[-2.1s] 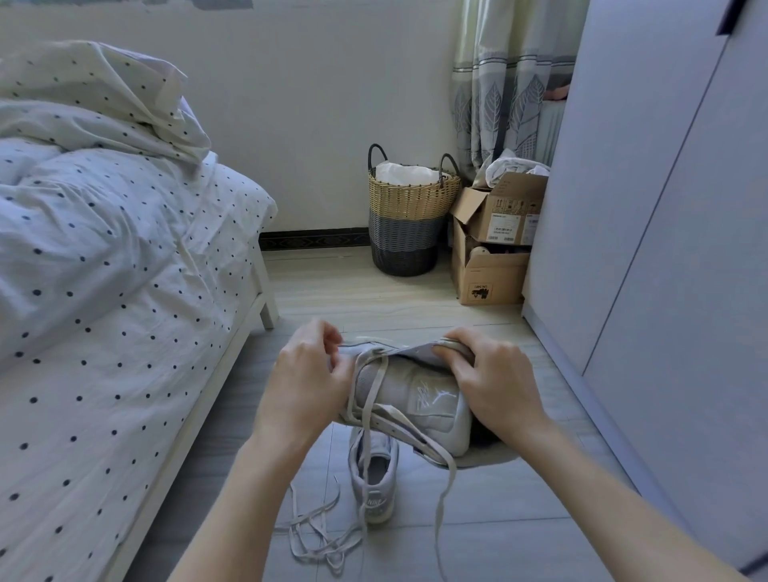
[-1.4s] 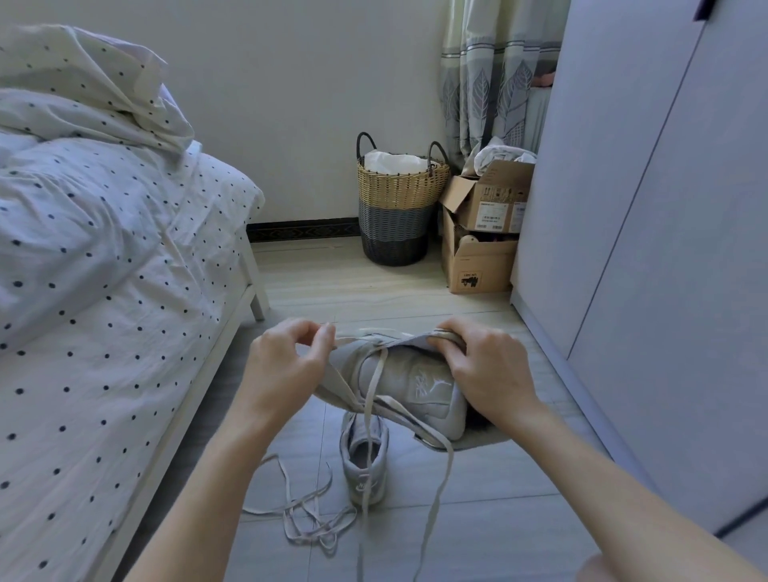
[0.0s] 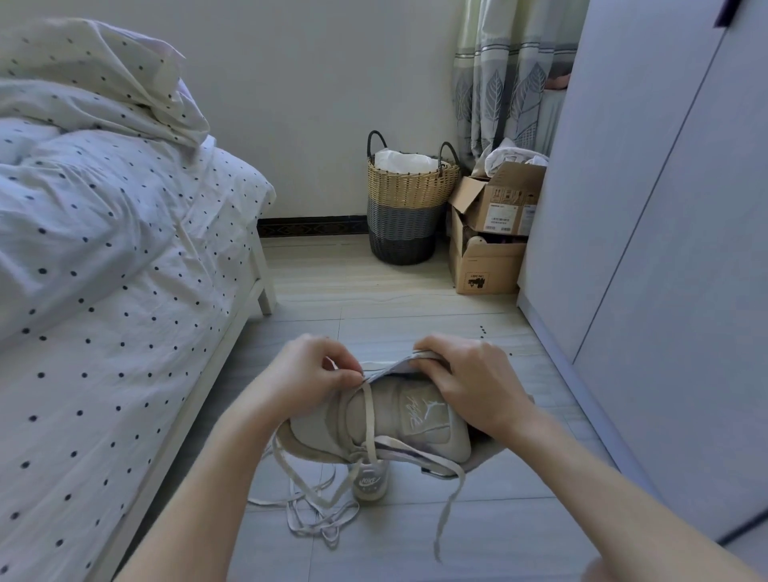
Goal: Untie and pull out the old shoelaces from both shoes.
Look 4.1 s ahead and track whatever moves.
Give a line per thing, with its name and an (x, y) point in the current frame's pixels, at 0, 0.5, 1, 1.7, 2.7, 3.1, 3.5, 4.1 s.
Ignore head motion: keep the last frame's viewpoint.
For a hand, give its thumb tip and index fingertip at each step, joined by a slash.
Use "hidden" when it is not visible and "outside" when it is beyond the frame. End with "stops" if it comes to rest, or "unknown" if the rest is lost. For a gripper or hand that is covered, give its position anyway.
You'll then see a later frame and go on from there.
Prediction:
white-grey sneaker: (394, 415) (410, 412) (399, 419) (392, 417) (418, 379) (416, 359) (457, 368) (420, 360)
old off-white shoelace: (366, 438) (333, 399) (350, 439) (371, 445) (393, 387) (391, 366) (367, 331) (395, 361)
left hand: (365, 377)/(364, 377) (257, 308)/(274, 312) (361, 373)/(368, 375) (376, 375)/(374, 346) (345, 376)/(344, 382) (372, 347)/(350, 347) (282, 292)/(293, 301) (378, 345)/(365, 352)
right hand: (413, 355)/(414, 358) (440, 359)/(441, 367) (422, 354)/(423, 354) (417, 350)/(416, 350) (453, 328)/(453, 335) (459, 313)/(460, 329) (504, 328)/(502, 343) (467, 317)/(467, 333)

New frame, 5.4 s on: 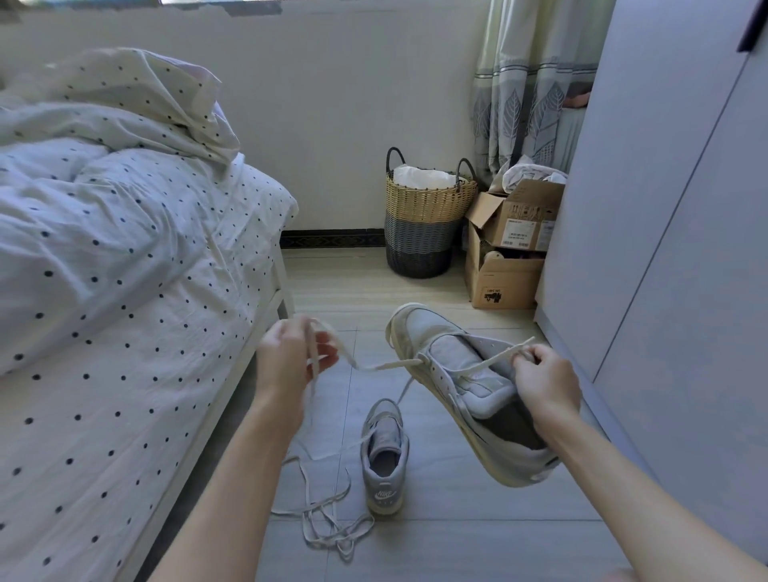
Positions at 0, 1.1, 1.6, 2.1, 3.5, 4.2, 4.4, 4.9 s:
white-grey sneaker: (472, 389) (448, 375) (433, 367) (496, 388) (444, 452) (416, 442) stops
old off-white shoelace: (360, 364) (359, 389) (379, 418) (409, 481) (388, 502) (346, 477) (336, 475) (293, 522)
left hand: (309, 318)/(321, 329) (363, 322)/(349, 330) (396, 360)/(382, 370) (324, 352)/(314, 358) (360, 540)/(361, 525) (337, 476)/(332, 479) (309, 449)/(305, 457) (272, 465)/(276, 466)
right hand: (523, 355)/(515, 368) (488, 328)/(490, 345) (483, 322)/(487, 336) (538, 344)/(541, 361) (470, 446)/(470, 450) (379, 538)/(369, 498) (368, 517)/(368, 484) (372, 569)/(369, 568)

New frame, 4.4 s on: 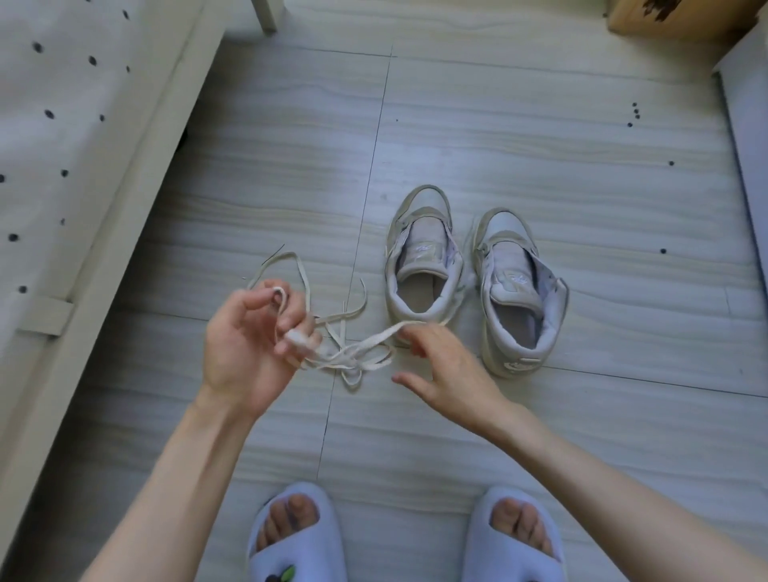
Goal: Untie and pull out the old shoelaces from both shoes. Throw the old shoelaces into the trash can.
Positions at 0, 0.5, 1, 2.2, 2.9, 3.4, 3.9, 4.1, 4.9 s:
old off-white shoelace: (336, 348) (276, 374) (253, 409) (246, 406) (176, 387) hidden hidden hidden hidden
old off-white shoelace: (318, 306) (318, 306) (318, 306) (300, 308) (314, 350) hidden hidden hidden hidden
left hand: (279, 299)/(275, 306) (233, 289)/(239, 293) (321, 390)/(311, 373) (280, 452)/(251, 400) (183, 373)/(174, 369) unknown
right hand: (390, 371)/(393, 324) (389, 413)/(385, 405) (424, 371)/(416, 350) (334, 377)/(294, 334) (283, 314)/(289, 327) unknown

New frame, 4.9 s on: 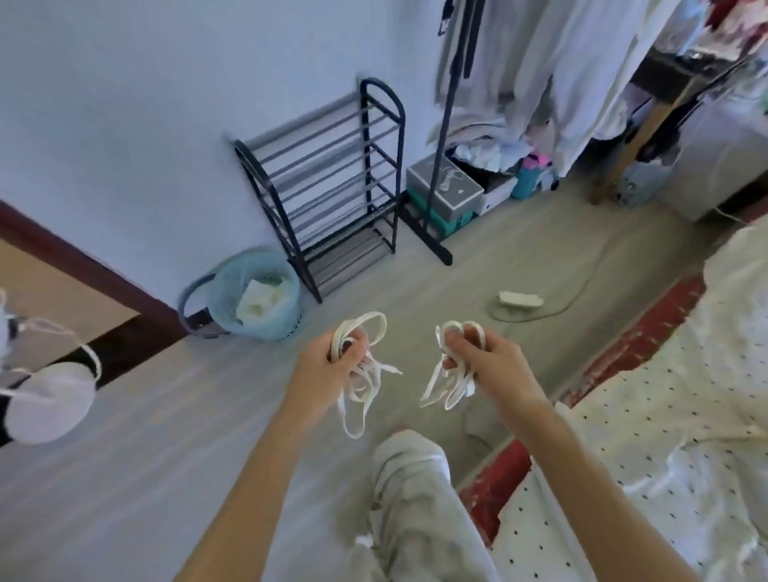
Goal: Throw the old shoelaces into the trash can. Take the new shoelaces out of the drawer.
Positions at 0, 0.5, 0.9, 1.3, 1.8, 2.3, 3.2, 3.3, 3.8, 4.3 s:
old off-white shoelace: (361, 366) (274, 238) (232, 241) (231, 273) (247, 280) (247, 280) hidden hidden hidden hidden
old off-white shoelace: (454, 366) (336, 220) (273, 221) (255, 258) (261, 278) (261, 278) hidden hidden hidden hidden
left hand: (365, 341)/(366, 349) (269, 224)/(275, 234) (229, 226)/(234, 230) (231, 269)/(232, 267) (231, 266)/(227, 269) (263, 207)/(266, 207) (461, 172)/(455, 173) (460, 179)/(453, 178) (442, 180)/(437, 171) (438, 177)/(440, 174)
right hand: (444, 332)/(442, 345) (310, 194)/(315, 205) (248, 193)/(250, 203) (241, 246)/(239, 250) (244, 253)/(251, 256) (299, 188)/(305, 189) (490, 178)/(489, 182) (490, 181)/(489, 187) (457, 191)/(460, 189) (442, 193)/(443, 187)

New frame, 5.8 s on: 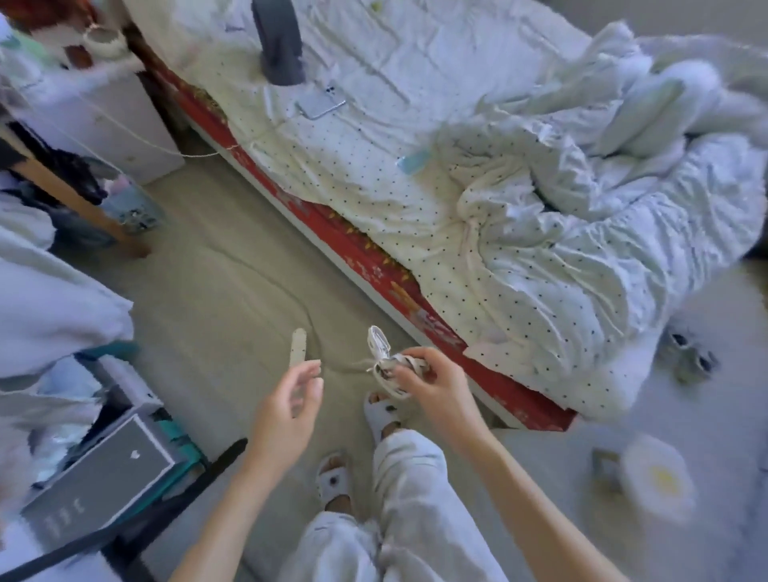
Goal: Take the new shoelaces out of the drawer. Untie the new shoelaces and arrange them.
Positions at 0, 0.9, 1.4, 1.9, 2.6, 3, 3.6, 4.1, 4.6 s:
bundle of new white shoelaces: (389, 364) outside outside outside outside outside (766, 324) outside outside
left hand: (321, 380)/(327, 362) outside outside outside outside outside (753, 322)/(755, 325) outside outside
right hand: (392, 364)/(393, 357) outside outside outside outside outside (767, 329)/outside outside outside

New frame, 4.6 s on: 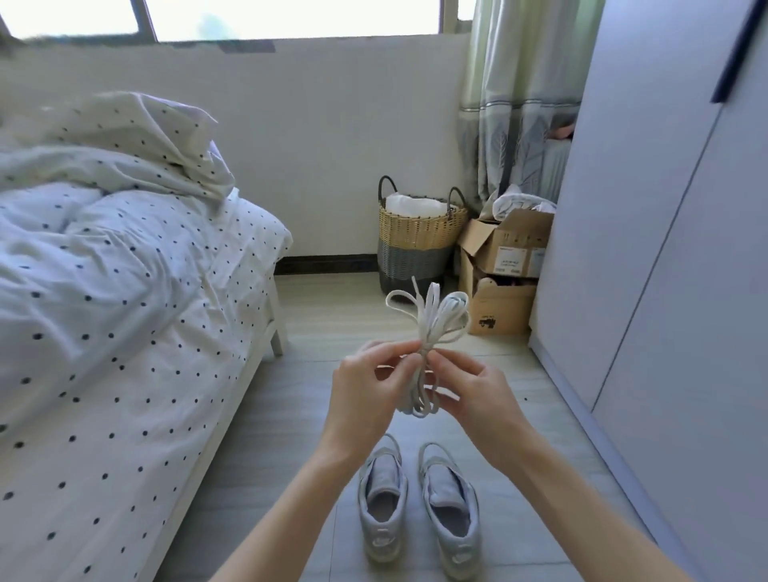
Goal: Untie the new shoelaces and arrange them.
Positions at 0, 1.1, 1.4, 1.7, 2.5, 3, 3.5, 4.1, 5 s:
bundle of new white shoelaces: (425, 348) (394, 365) (394, 366) (386, 369) (399, 384) (401, 406) (389, 397) (388, 381) (400, 380)
left hand: (419, 354)/(430, 341) (388, 365)/(392, 358) (388, 366)/(389, 361) (378, 369)/(383, 374) (390, 379)/(392, 382) (391, 403)/(390, 411) (380, 391)/(377, 395) (376, 378)/(387, 374) (375, 385)/(370, 374)
right hand: (427, 355)/(410, 354) (404, 356)/(384, 367) (391, 374)/(393, 370) (388, 377)/(387, 372) (405, 376)/(405, 378) (406, 398)/(404, 401) (400, 394)/(400, 401) (391, 377)/(390, 380) (404, 383)/(401, 377)

